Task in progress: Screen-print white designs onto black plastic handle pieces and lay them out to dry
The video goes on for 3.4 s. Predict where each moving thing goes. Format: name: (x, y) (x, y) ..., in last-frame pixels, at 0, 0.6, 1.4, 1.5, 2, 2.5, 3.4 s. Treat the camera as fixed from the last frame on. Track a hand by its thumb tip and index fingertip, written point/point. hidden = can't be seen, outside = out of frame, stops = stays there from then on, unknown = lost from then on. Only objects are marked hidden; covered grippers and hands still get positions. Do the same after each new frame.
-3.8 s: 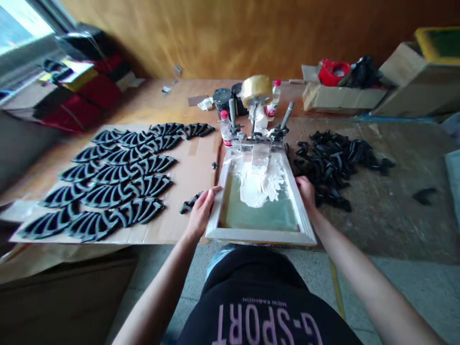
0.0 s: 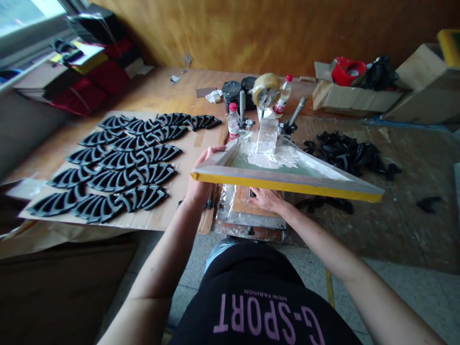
screen-printing frame with yellow edge: (277, 167) (266, 188) (259, 189) (259, 189) (270, 178) (294, 133) (294, 133)
left hand: (210, 150)/(224, 151) (220, 176)/(226, 175) (230, 193)/(230, 190) (230, 193)/(230, 190) (209, 163)/(224, 166) (243, 190)/(252, 196) (257, 204)/(252, 213)
right hand: (251, 200)/(250, 186) (303, 168)/(303, 157) (268, 195)/(261, 195) (266, 198)/(258, 198) (298, 147)/(300, 145) (256, 196)/(259, 197) (303, 207)/(294, 205)

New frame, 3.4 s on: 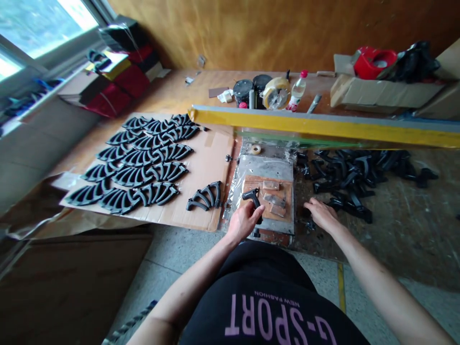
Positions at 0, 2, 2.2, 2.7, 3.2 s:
white wiping cloth: hidden (314, 151) (298, 161) (253, 187) (251, 201)
black plastic handle piece: (252, 196) hidden (252, 201) (247, 207) (246, 212)
right hand: (313, 212)/(304, 208) (316, 147)/(313, 148) (312, 162)/(308, 164) (258, 189)/(253, 187) (255, 211)/(244, 205)

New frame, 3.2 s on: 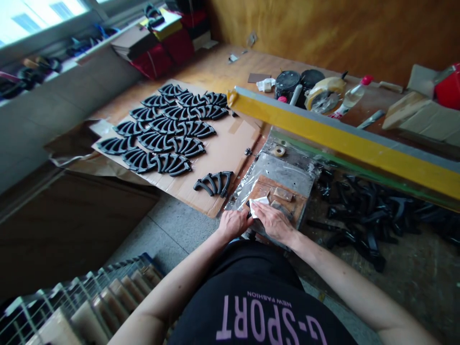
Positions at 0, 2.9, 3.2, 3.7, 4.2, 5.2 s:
white wiping cloth: (258, 204) (319, 232) (318, 237) (321, 236) (317, 230) (308, 224)
clear plastic bottle with red cap: hidden (243, 189) (268, 207) (276, 211) (277, 212) hidden
left hand: (253, 217)/(245, 217) (244, 204)/(244, 189) (260, 216)/(267, 203) (270, 214)/(278, 205) (270, 218)/(280, 205) unknown
right hand: (259, 215)/(249, 205) (329, 234)/(330, 225) (328, 237)/(325, 226) (335, 237)/(326, 226) (333, 230)/(325, 221) (318, 222)/(316, 217)

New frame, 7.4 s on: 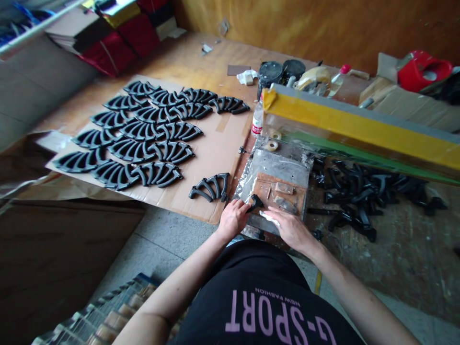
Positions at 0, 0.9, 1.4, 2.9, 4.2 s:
white wiping cloth: (269, 217) (337, 214) (289, 188) (285, 201) (265, 191)
black plastic handle piece: (254, 203) (216, 196) (197, 193) (192, 194) (193, 196)
left hand: (249, 213)/(252, 208) (284, 208)/(284, 203) (210, 197)/(207, 190) (197, 201)/(194, 197) (182, 194)/(181, 193)
right hand: (275, 219)/(263, 211) (337, 207)/(337, 199) (285, 183)/(289, 179) (282, 198)/(285, 199) (259, 186)/(266, 193)

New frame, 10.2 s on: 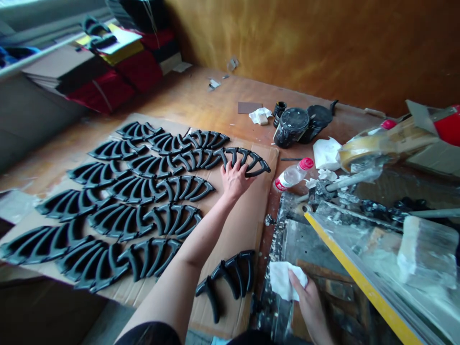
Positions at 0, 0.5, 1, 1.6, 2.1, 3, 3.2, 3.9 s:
white wiping cloth: (286, 280) (287, 277) (287, 277) (312, 302) (324, 334) outside (336, 342) (335, 336)
black plastic handle piece: (211, 296) (211, 296) (216, 283) (215, 296) (289, 325) (291, 328) (260, 322) (198, 303)
nested bunch of black plastic handles: (246, 161) (234, 219) stops
left hand: (254, 178)/(248, 168) (244, 241)/(240, 224) (219, 287)/(217, 282) (222, 324)/(216, 314) outside/(291, 338) outside/(292, 341) outside/(266, 328) (229, 284)/(223, 283)
right hand: (290, 272)/(286, 271) (289, 272)/(286, 267) (289, 274)/(286, 266) (319, 305)/(308, 286) (329, 341)/(312, 318) outside outside/(322, 325) (342, 341)/(329, 318)

